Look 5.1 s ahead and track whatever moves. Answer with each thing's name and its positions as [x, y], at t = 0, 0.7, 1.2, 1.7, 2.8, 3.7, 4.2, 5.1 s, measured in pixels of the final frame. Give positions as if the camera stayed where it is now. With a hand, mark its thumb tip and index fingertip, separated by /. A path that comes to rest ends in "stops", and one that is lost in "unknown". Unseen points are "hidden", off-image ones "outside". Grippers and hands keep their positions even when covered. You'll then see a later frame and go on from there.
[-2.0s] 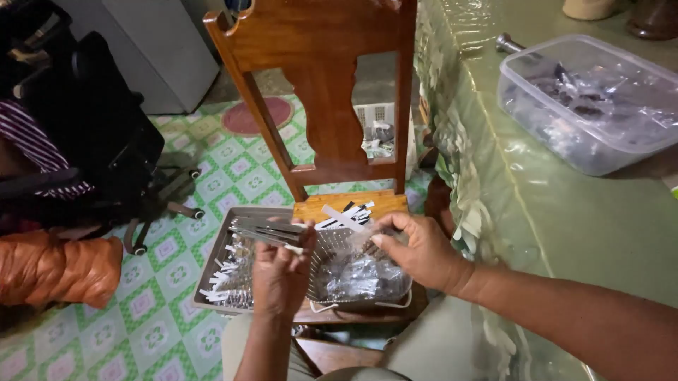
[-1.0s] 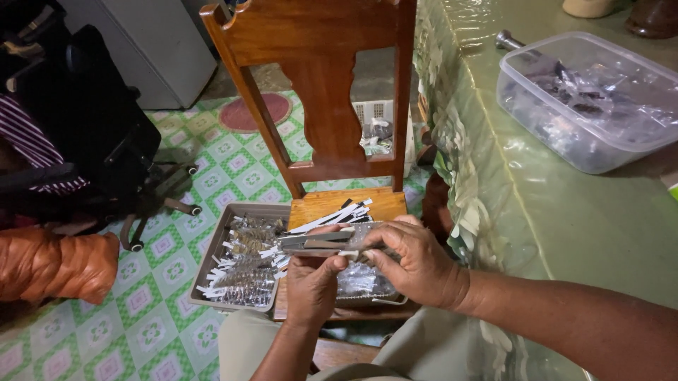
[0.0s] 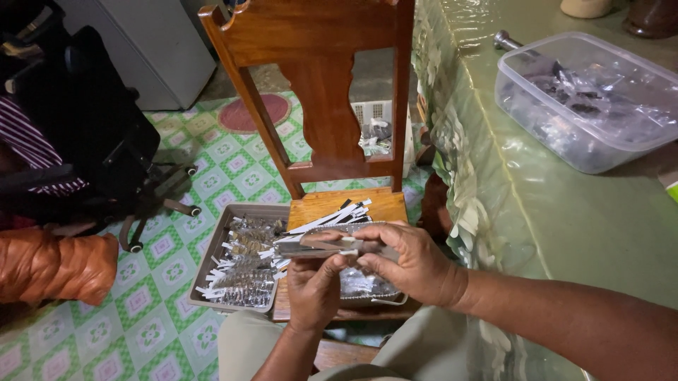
metal stapler: [314, 247] [313, 246] [281, 235] [265, 290] [295, 232] [319, 239] [322, 245] [243, 246]
white paper strip with spice packets: [366, 248] [364, 246] [362, 233] [375, 227] [356, 234] [370, 240] [370, 245] [379, 228]
left hand: [340, 258]/[335, 241] [339, 255]/[337, 238] [311, 247]/[300, 218] [280, 280]/[275, 285] [317, 249]/[312, 225] [346, 247]/[343, 227] [349, 254]/[344, 236] [259, 238]/[255, 242]
right hand: [361, 262]/[356, 236] [366, 255]/[361, 242] [365, 242]/[362, 233] [375, 226]/[375, 217] [369, 241]/[368, 232] [371, 251]/[370, 228] [366, 256]/[364, 238] [373, 219]/[373, 206]

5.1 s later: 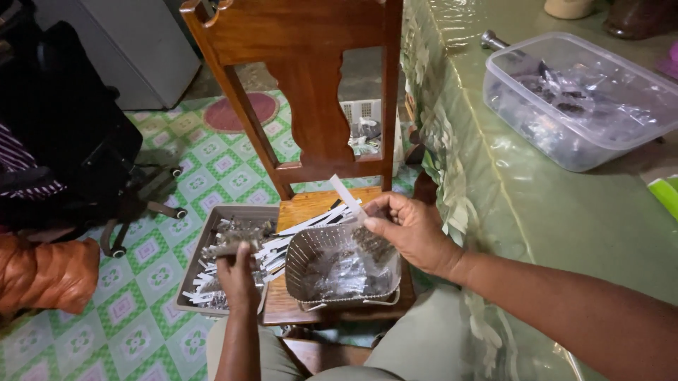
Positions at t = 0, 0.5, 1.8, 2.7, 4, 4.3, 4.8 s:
metal stapler: [229, 251] [284, 294] hidden hidden hidden hidden hidden
small clear spice packet: hidden hidden hidden [332, 241] [319, 245] [339, 240] [349, 238]
left hand: [246, 242]/[242, 246] [296, 305]/[286, 309] [324, 274]/[322, 273] [320, 241]/[317, 233] [329, 240]/[321, 228] [348, 242]/[349, 233] [338, 244]/[339, 244]
right hand: [362, 222]/[362, 208] [373, 199]/[373, 192] [375, 203]/[373, 195] [377, 199]/[376, 191] [363, 216]/[363, 225] [363, 225]/[362, 234] [360, 229]/[378, 241]

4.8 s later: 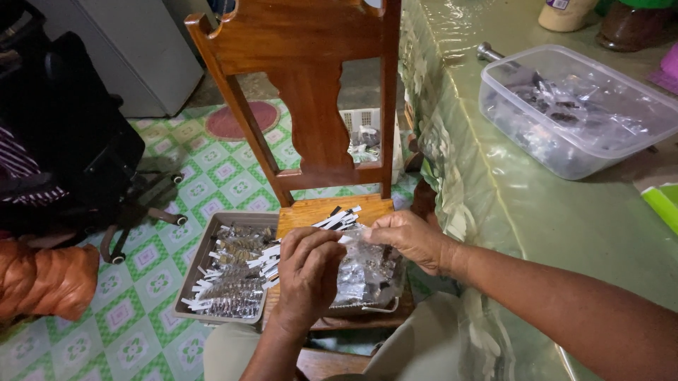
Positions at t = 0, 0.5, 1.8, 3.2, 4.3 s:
white paper strip with spice packets: [368, 248] [368, 250] [358, 238] [351, 241] [355, 245]
left hand: [341, 248]/[342, 249] [352, 253]/[349, 253] [319, 244]/[315, 245] [333, 233]/[334, 233] [341, 238]/[338, 248]
right hand: [362, 234]/[379, 246] [361, 234]/[368, 251] [371, 235]/[359, 233] [364, 246]/[344, 209] [355, 247]/[353, 241]

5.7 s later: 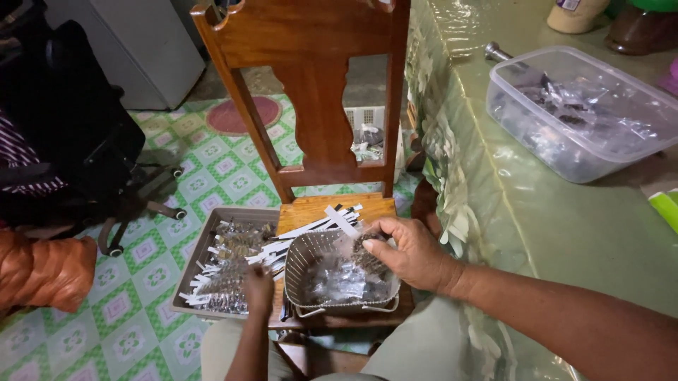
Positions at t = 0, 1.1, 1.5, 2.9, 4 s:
metal stapler: [286, 305] [261, 235] [292, 240] [315, 253] [293, 235]
left hand: [271, 269]/[267, 271] [276, 255]/[279, 229] [315, 260]/[315, 238] [345, 264]/[336, 246] [318, 248]/[318, 222]
right hand: [367, 241]/[364, 238] [364, 251]/[362, 247] [364, 251]/[362, 247] [353, 271]/[350, 248] [361, 248]/[357, 228]

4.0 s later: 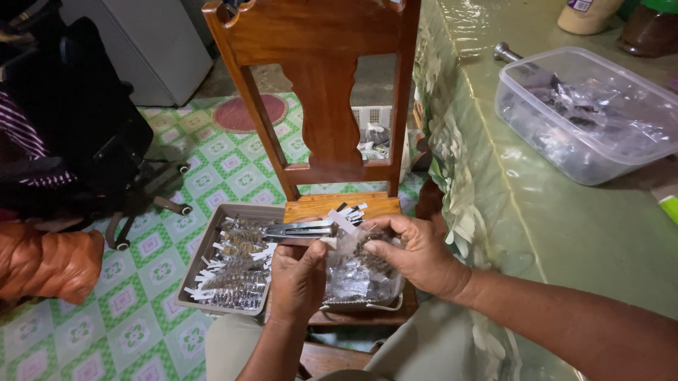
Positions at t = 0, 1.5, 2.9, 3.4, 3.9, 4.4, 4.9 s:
metal stapler: [300, 232] [287, 293] [293, 295] stops
white paper strip with spice packets: [362, 243] [381, 229] [381, 227] [376, 229] [382, 224] [383, 223] [381, 229]
small clear spice packet: [362, 244] [376, 217] [380, 208] [375, 208] [383, 203] [382, 207] [380, 211]
left hand: [324, 245]/[324, 219] [297, 302]/[285, 306] unknown
right hand: [367, 246]/[363, 226] [383, 214]/[377, 196] [394, 215]/[383, 189] [384, 234]/[378, 189] [392, 214]/[388, 185] [389, 214]/[383, 188] [390, 215]/[382, 194]

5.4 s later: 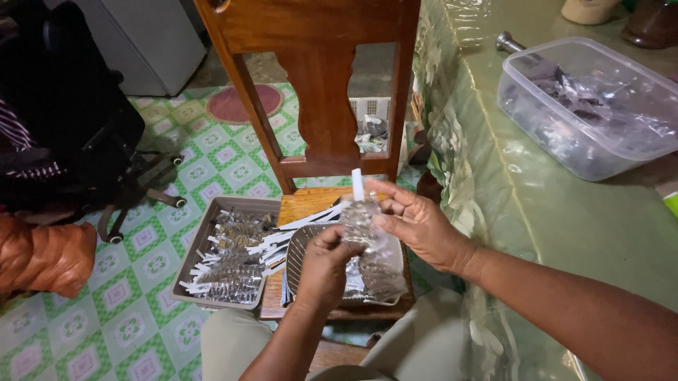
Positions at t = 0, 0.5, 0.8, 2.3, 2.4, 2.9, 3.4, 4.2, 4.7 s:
white paper strip with spice packets: [368, 233] [352, 236] [356, 231] [357, 241] [353, 241] [348, 225] [348, 224] [362, 212] [370, 217]
small clear spice packet: [359, 213] [343, 206] [349, 205] [349, 210] [343, 209] [340, 200] [337, 198] [358, 188] [368, 196]
left hand: [365, 238]/[358, 238] [342, 226]/[335, 233] [339, 227]/[344, 225] [344, 233]/[340, 239] [339, 231]/[337, 237] [344, 241]/[341, 244] [348, 250]/[342, 245] [357, 258]/[360, 254] [358, 260]/[361, 249]
right hand: [369, 223]/[366, 178] [365, 270]/[343, 226] [363, 242]/[354, 232] [363, 260]/[351, 195] [364, 269]/[348, 204] [364, 247]/[348, 210] [369, 238]/[350, 211] [377, 228]/[367, 179] [383, 213]/[369, 188]

